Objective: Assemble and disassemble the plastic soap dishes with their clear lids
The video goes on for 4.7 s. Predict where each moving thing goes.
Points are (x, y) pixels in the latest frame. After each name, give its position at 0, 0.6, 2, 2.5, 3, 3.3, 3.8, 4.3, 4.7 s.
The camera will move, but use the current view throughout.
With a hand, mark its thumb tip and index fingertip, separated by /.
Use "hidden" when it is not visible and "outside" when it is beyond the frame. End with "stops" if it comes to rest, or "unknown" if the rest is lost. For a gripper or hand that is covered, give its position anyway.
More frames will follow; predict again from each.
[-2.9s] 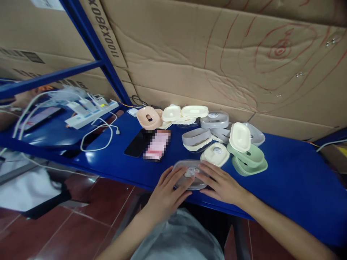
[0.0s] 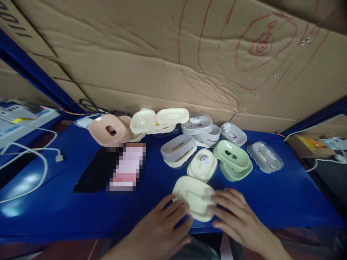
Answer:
cream soap dish tray: (194, 197) (187, 214) hidden hidden hidden hidden hidden hidden hidden
green slotted soap dish: (232, 155) (191, 207) (183, 205) (184, 210) (187, 216) (240, 212) (271, 176) stops
clear lid with sticker: hidden hidden (232, 162) (184, 210) (187, 215) (242, 211) (273, 174) stops
green slotted soap dish: (236, 171) (236, 171) (236, 171) (236, 171) (236, 171) (236, 171) (236, 171) (237, 190) (236, 184)
left hand: (191, 235)/(192, 220) (173, 223)/(183, 210) (170, 218)/(172, 193) (172, 225)/(171, 190) (172, 227)/(174, 196) (170, 217)/(177, 200) (170, 216)/(177, 205) (171, 214)/(178, 204) (181, 193)/(186, 180)
right hand: (219, 216)/(212, 205) (207, 230)/(200, 225) (233, 177)/(237, 157) (199, 229)/(188, 210) (196, 237)/(191, 218) (244, 230)/(247, 215) (261, 181)/(275, 170) (232, 199)/(231, 188) (228, 191)/(227, 181)

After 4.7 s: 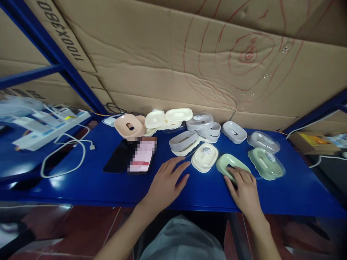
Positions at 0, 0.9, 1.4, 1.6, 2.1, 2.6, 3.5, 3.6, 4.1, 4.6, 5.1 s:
green slotted soap dish: (232, 168) (233, 166) (200, 188) (189, 187) (187, 186) (186, 187) (189, 183) (187, 183) (187, 182) stops
cream soap dish tray: (155, 119) (182, 152) (181, 194) hidden hidden hidden hidden hidden hidden hidden hidden
clear lid with sticker: hidden hidden hidden hidden hidden hidden (158, 114) (155, 114) (182, 148) (188, 178) (188, 178)
stack of cream soap dish trays: (177, 117) (177, 117) (177, 117) (177, 117) (177, 117) (177, 117) (161, 133) (159, 134) stops
left hand: (185, 173)/(190, 163) (169, 168)/(174, 164) (182, 214)/(184, 181) (181, 215)/(187, 180) (181, 206)/(182, 174) (163, 159)/(168, 145) (153, 112)/(153, 111) (153, 114)/(154, 113) (170, 158)/(175, 157) (185, 202)/(191, 190) (144, 169)/(140, 160)
right hand: (227, 178)/(227, 170) (231, 179)/(230, 169) (203, 206)/(194, 197) (195, 202)/(184, 197) (190, 199)/(182, 194) (190, 201)/(182, 196) (192, 198)/(186, 183) (192, 199)/(186, 184) (195, 197)/(208, 178) (199, 195)/(194, 177) (197, 194)/(193, 177)

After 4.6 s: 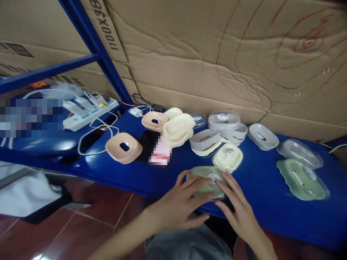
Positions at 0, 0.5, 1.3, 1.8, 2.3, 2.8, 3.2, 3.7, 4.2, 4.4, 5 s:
green slotted soap dish: (207, 183) (206, 182) (206, 182) (207, 182) (208, 181) (206, 181) (235, 193) (264, 171) (273, 173) (281, 171) (290, 170)
clear lid with sticker: (209, 181) (208, 180) (209, 180) (210, 180) (210, 179) (208, 179) (238, 192) (267, 170) (276, 172) (283, 170) (292, 168)
stack of cream soap dish trays: (179, 129) (179, 129) (184, 124) (191, 121) (185, 119) stops
left hand: (205, 206)/(211, 195) (164, 163)/(161, 153) (180, 146)/(176, 133) (182, 139)/(188, 124) (184, 141)/(184, 138) (200, 198)/(205, 175) (197, 199)/(202, 175) (194, 187)/(200, 181) stops
right hand: (218, 200)/(215, 181) (216, 199)/(214, 181) (215, 199)/(215, 180) (215, 198)/(212, 180) (214, 199)/(212, 180) (213, 198)/(210, 179) (242, 211)/(243, 192) (261, 184)/(276, 172) (266, 182)/(287, 175) (274, 180)/(296, 174) (260, 141)/(262, 138)

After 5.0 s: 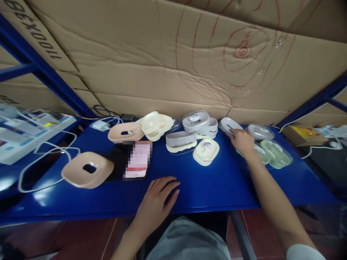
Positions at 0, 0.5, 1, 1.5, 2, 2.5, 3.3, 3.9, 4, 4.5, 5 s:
grey slotted soap dish: (230, 127) (198, 186) (206, 177) (218, 168) (188, 190) (188, 190) (189, 186) (188, 187) (188, 188) (243, 172) (246, 129)
cream soap dish tray: (182, 147) (182, 147) (185, 147) (185, 169) hidden hidden hidden hidden hidden hidden hidden
clear lid with sticker: hidden (180, 152) (180, 152) (180, 152) (180, 152) (180, 152) (197, 202) (188, 185) (188, 185) (245, 171) (247, 128)
left hand: (176, 189)/(181, 183) (174, 188)/(178, 174) (175, 151)/(176, 148) (173, 185)/(178, 178) (178, 208)/(185, 196) (178, 203)/(184, 195) (171, 192)/(178, 190) (180, 205)/(178, 184) (179, 204)/(177, 184) (175, 199)/(177, 183) (174, 198)/(180, 190)
right hand: (230, 133)/(231, 130) (215, 198)/(203, 192) (213, 194)/(207, 184) (222, 185)/(219, 174) (195, 211)/(189, 199) (199, 207)/(190, 200) (201, 215)/(210, 206) (195, 204)/(191, 183) (196, 204)/(190, 182) (249, 186)/(258, 169) (245, 132)/(250, 122)

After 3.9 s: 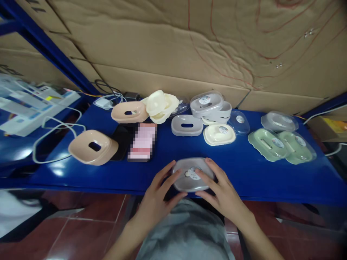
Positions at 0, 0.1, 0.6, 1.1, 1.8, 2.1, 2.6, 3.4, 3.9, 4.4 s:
grey slotted soap dish: (192, 175) (192, 175) (256, 165) (264, 117) (256, 118) stops
clear lid with sticker: (192, 173) (193, 173) (259, 164) (266, 116) (258, 117) stops
grey slotted soap dish: (187, 125) (187, 125) (187, 125) (187, 125) (187, 125) (187, 134) (189, 159) (188, 166) (177, 157) (204, 153)
cream soap dish tray: (219, 135) (219, 135) (219, 135) (219, 135) (219, 135) (219, 135) (219, 135) (209, 143) (204, 153) (210, 169)
clear lid with sticker: (221, 132) (221, 132) (221, 132) (221, 132) (221, 132) (221, 132) (221, 132) (222, 133) (214, 133) (218, 131)
left hand: (183, 190)/(182, 171) (182, 189)/(181, 170) (178, 184)/(181, 170) (177, 184)/(183, 177) (182, 162)/(188, 152) (181, 145)/(186, 136) (180, 176)/(186, 169) (181, 178)/(186, 172) (171, 171)/(173, 165) (197, 164)/(200, 160)
right hand: (199, 191)/(196, 171) (199, 191)/(195, 170) (260, 180)/(276, 164) (263, 120)/(271, 109) (253, 121)/(257, 114) (233, 136)/(231, 125) (235, 129)/(230, 121) (219, 140)/(215, 132) (203, 162)/(199, 157) (216, 147)/(211, 140)

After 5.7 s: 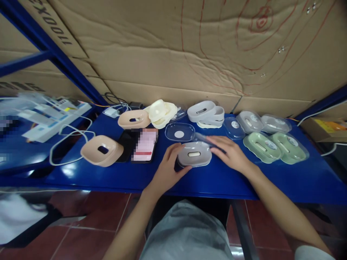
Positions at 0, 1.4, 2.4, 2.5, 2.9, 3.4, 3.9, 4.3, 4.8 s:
grey slotted soap dish: (194, 155) (271, 125) stops
clear lid with sticker: (209, 142) (273, 122) stops
clear lid with sticker: (180, 132) (193, 156) (197, 151) (197, 153) (195, 152) (194, 150) (192, 147) (187, 137) (187, 137)
clear lid with sticker: (234, 127) (234, 127) (229, 130) (227, 132) (219, 135) (220, 132) (221, 132) (223, 132) hidden
grey slotted soap dish: (201, 111) (201, 111) (201, 111) (201, 111) (201, 111) (201, 111) (204, 117) (196, 144) (211, 131)
cream soap dish tray: hidden hidden (157, 109) (157, 109) (157, 109) (157, 109) (157, 109) (156, 109) (175, 126)
left hand: (188, 165)/(185, 146) (183, 161)/(188, 155) (196, 156)/(198, 140) (195, 161)/(198, 141) (189, 162)/(196, 138) (190, 162)/(191, 144) (190, 156)/(189, 137) (168, 122)/(165, 111) (167, 145)/(172, 139)
right hand: (210, 151)/(204, 139) (268, 127)/(274, 118) (221, 137)/(224, 132) (221, 140)/(222, 135) (218, 146)/(219, 132) (221, 136)/(216, 126) (206, 127)/(199, 121) (198, 154)/(192, 145) (213, 141)/(211, 129)

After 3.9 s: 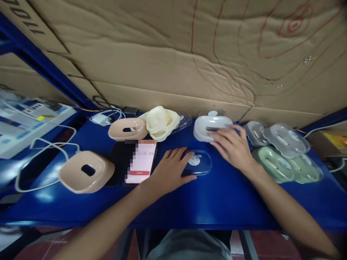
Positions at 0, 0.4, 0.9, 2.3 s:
clear lid with sticker: (196, 162) (191, 151) stops
clear lid with sticker: (234, 151) (237, 153) hidden (226, 154)
grey slotted soap dish: (211, 129) (203, 163) (221, 149) (200, 180)
cream soap dish tray: (157, 118) (156, 119) (180, 142) (200, 180)
left hand: (195, 175)/(194, 152) (170, 136)/(167, 123) (171, 170)/(177, 162) (191, 199)/(185, 170)
right hand: (215, 143)/(208, 136) (206, 178)/(200, 168) (226, 163)/(225, 151) (226, 164)/(225, 146)

